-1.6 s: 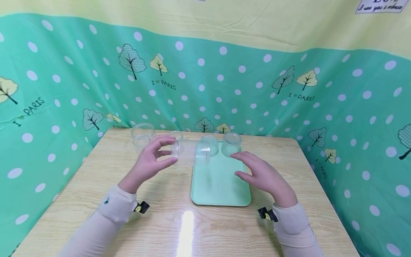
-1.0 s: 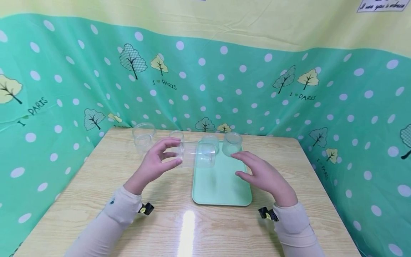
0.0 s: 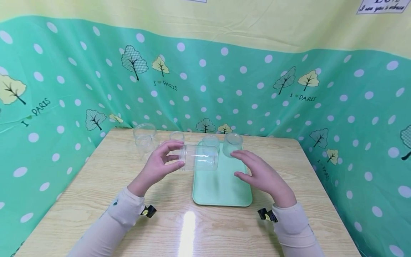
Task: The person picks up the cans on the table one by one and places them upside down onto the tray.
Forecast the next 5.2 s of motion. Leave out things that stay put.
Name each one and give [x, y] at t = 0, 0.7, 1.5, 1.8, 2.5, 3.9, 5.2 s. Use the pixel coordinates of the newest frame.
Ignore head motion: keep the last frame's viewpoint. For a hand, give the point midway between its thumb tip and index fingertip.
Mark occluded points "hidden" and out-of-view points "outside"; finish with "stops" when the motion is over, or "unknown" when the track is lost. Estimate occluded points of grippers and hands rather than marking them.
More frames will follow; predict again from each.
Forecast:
wide clear plastic can: [199, 157] [201, 158] [204, 160] [204, 161] [206, 163] stops
left hand: [180, 155] [182, 156] [184, 158] [184, 159] [185, 160] stops
right hand: [231, 165] [226, 164] [224, 164] [223, 164] stops

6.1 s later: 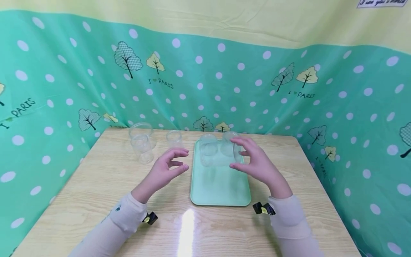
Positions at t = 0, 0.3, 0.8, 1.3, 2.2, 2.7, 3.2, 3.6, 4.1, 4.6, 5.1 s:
wide clear plastic can: [220, 153] [225, 150] [229, 150] [229, 153] [229, 152] [230, 152] [231, 154] [232, 157] stops
left hand: [186, 162] [187, 168] [189, 176] [190, 176] [191, 178] stops
right hand: [229, 153] [231, 149] [232, 146] [229, 149] [224, 146] [225, 146] [225, 148] [226, 151] stops

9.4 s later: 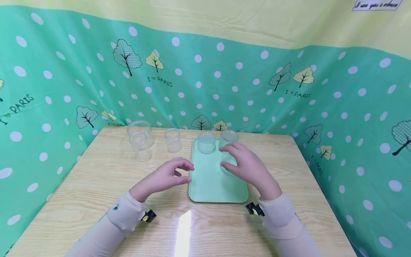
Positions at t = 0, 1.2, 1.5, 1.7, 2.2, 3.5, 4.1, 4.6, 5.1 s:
left hand: [190, 176] [190, 177] [190, 176] [190, 176] [189, 176] [165, 156] [149, 141] [144, 140] [141, 142]
right hand: [218, 158] [216, 166] [216, 166] [217, 166] [215, 167] [217, 166] [217, 166] [216, 170] [215, 171]

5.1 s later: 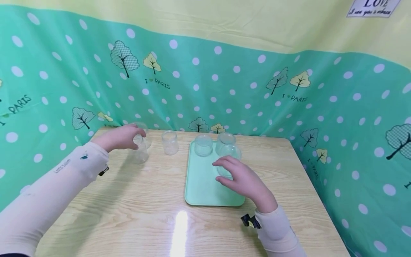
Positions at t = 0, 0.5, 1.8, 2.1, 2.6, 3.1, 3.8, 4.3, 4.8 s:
tall slim clear plastic can: [138, 148] [138, 149] [146, 153] [155, 153] [166, 154] [174, 155] [183, 158] [188, 162] [192, 165]
left hand: [138, 143] [138, 145] [137, 146] [144, 148] [150, 151] [155, 153] [163, 156] [168, 161] [172, 164]
right hand: [212, 174] [214, 172] [215, 171] [217, 169] [218, 167] [219, 165] stops

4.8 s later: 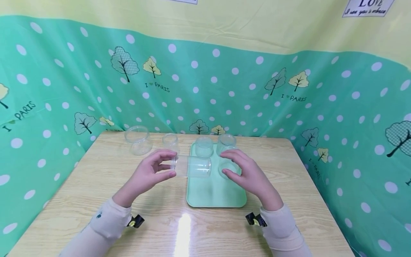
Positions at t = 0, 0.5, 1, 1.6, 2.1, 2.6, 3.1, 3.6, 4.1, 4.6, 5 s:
right hand: [218, 165] [215, 166] [214, 168] [211, 168] stops

